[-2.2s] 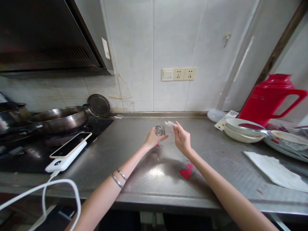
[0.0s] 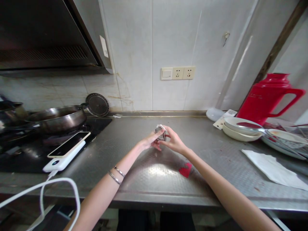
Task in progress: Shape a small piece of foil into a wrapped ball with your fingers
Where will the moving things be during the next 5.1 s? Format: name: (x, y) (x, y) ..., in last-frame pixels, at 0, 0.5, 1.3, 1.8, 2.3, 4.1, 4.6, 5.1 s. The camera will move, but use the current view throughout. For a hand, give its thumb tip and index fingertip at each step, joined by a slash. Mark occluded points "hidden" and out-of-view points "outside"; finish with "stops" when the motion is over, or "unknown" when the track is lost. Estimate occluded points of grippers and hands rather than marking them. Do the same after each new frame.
small white tissue: (160, 128) (167, 124) (162, 129) (164, 126) (156, 135) (158, 127) (155, 129) (155, 133)
left hand: (163, 129)/(166, 136) (170, 141)/(164, 128) (170, 137)/(166, 133) (170, 139)/(163, 131) (165, 140)/(162, 135) (154, 128)/(166, 133) unknown
right hand: (159, 142)/(160, 126) (167, 128)/(163, 127) (167, 134)/(160, 131) (167, 129)/(163, 129) (162, 142)/(154, 139) (160, 127)/(160, 135) (158, 133)/(155, 134) (161, 139)/(155, 134)

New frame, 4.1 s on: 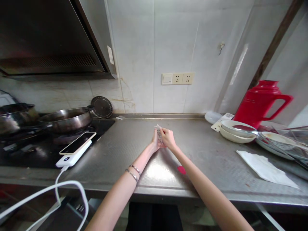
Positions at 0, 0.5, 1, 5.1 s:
right hand: (161, 128)/(161, 136) (158, 133)/(156, 135) (162, 139)/(156, 135) (166, 140)/(157, 136)

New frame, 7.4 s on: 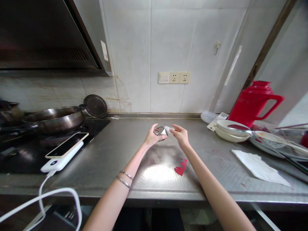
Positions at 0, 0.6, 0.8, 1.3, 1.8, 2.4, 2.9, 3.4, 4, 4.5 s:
left hand: (167, 136)/(158, 124) (167, 140)/(155, 121) (168, 141)/(154, 121) (169, 143)/(157, 123) (170, 143)/(157, 124) (170, 140)/(153, 121) (169, 140)/(164, 130) (169, 139)/(160, 129) (171, 141)/(167, 131) (170, 138)/(160, 128)
right hand: (170, 129)/(171, 125) (167, 127)/(165, 124) (167, 129)/(165, 125) (167, 127)/(163, 126) (169, 123)/(160, 126) (170, 123)/(162, 123) (173, 121)/(163, 123) stops

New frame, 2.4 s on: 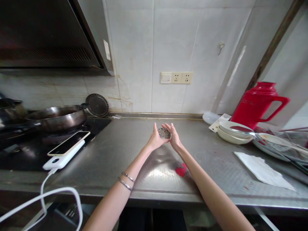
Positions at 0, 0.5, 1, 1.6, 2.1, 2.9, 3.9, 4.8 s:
left hand: (171, 141)/(155, 122) (171, 140)/(165, 130) (171, 140)/(161, 129) (173, 142)/(168, 131) (171, 139)/(162, 128) (172, 140)/(165, 130) (169, 136)/(160, 126) (169, 133)/(160, 126)
right hand: (172, 124)/(164, 124) (175, 121)/(165, 123) (172, 123)/(165, 122) (176, 121)/(166, 122) (174, 121)/(166, 122) (175, 121)/(167, 122) (174, 129)/(168, 123) (179, 125)/(174, 124)

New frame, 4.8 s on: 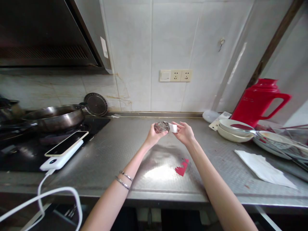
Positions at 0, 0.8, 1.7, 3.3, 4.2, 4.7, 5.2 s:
small shiny glass cup: (162, 127) (163, 128) (166, 131) (168, 132) (167, 132) (167, 133) (169, 132)
left hand: (168, 132)/(160, 124) (170, 134)/(162, 126) (173, 137)/(163, 126) (174, 141)/(167, 127) (172, 139)/(166, 127) (173, 140)/(165, 130) (171, 140)/(169, 129)
right hand: (179, 123)/(173, 122) (172, 126)/(170, 122) (174, 124)/(172, 121) (177, 121)/(168, 122) stops

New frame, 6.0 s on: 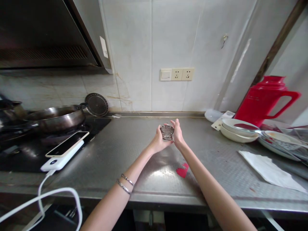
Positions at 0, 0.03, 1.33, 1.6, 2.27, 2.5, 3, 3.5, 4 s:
left hand: (173, 142)/(164, 125) (173, 142)/(164, 125) (173, 140)/(170, 130) stops

